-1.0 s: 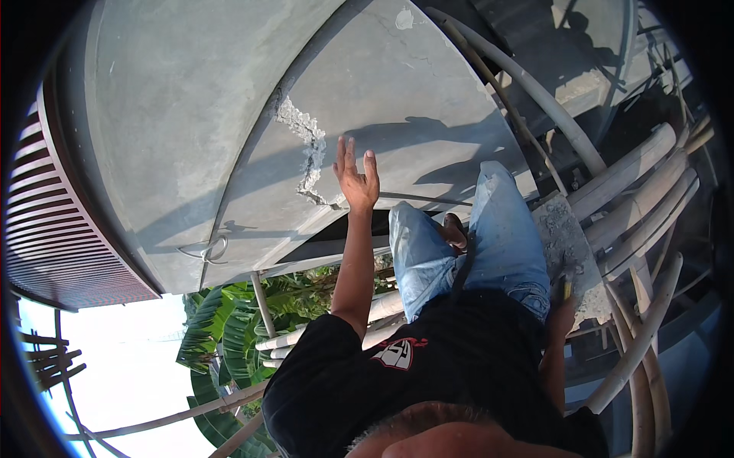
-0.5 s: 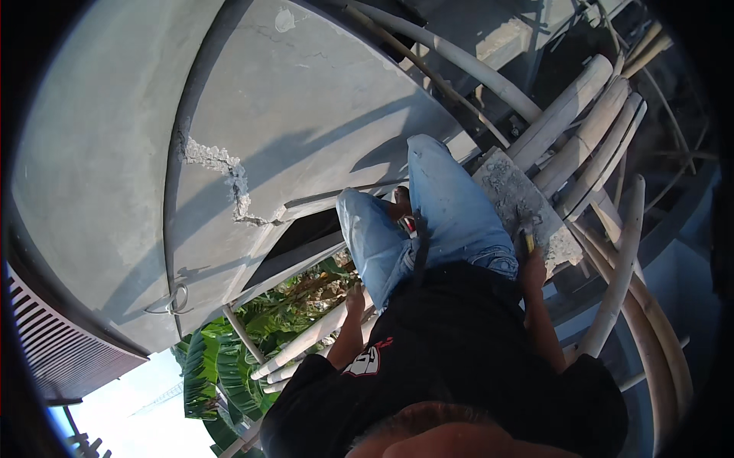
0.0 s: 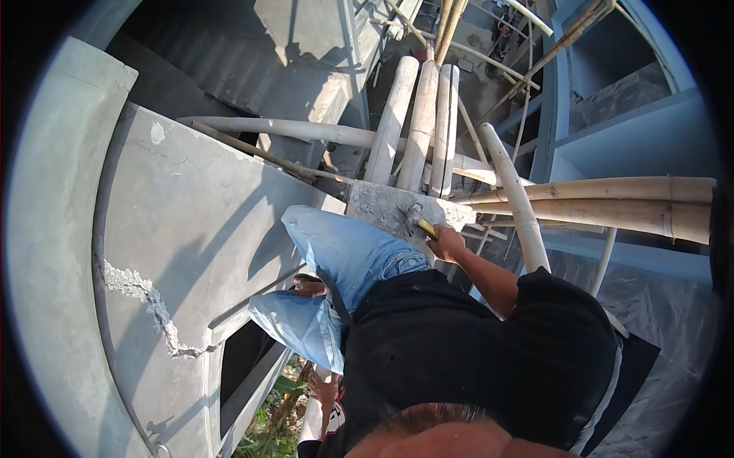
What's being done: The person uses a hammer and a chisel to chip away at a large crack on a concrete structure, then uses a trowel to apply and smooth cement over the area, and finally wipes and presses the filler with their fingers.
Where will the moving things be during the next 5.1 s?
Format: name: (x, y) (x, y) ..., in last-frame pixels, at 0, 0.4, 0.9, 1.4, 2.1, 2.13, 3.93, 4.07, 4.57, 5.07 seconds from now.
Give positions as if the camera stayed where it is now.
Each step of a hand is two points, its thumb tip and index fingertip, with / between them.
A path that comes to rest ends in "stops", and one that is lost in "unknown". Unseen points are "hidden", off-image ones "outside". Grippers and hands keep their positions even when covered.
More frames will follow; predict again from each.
hammer with yellow handle: (423, 226) (417, 184) (403, 180) (441, 164) (547, 189) (547, 190) (548, 198) (550, 205) (535, 200) (533, 202)
right hand: (426, 244)/(434, 235) (423, 195)/(430, 187) (411, 191)/(414, 182) (441, 183)/(450, 176) (546, 205)/(553, 199) (545, 206)/(552, 202) (536, 222)/(546, 219) (540, 224)/(549, 221) (535, 230)/(547, 216) (534, 229)/(544, 217)

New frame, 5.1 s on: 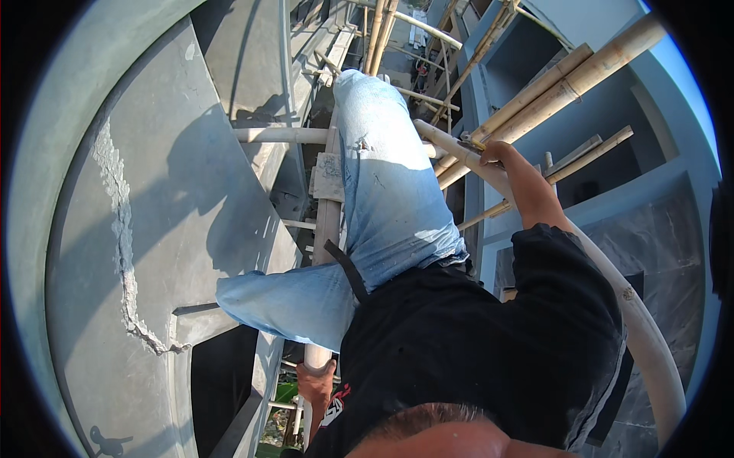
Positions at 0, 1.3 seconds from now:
left hand: (331, 360)/(304, 364) (331, 350)/(304, 345)

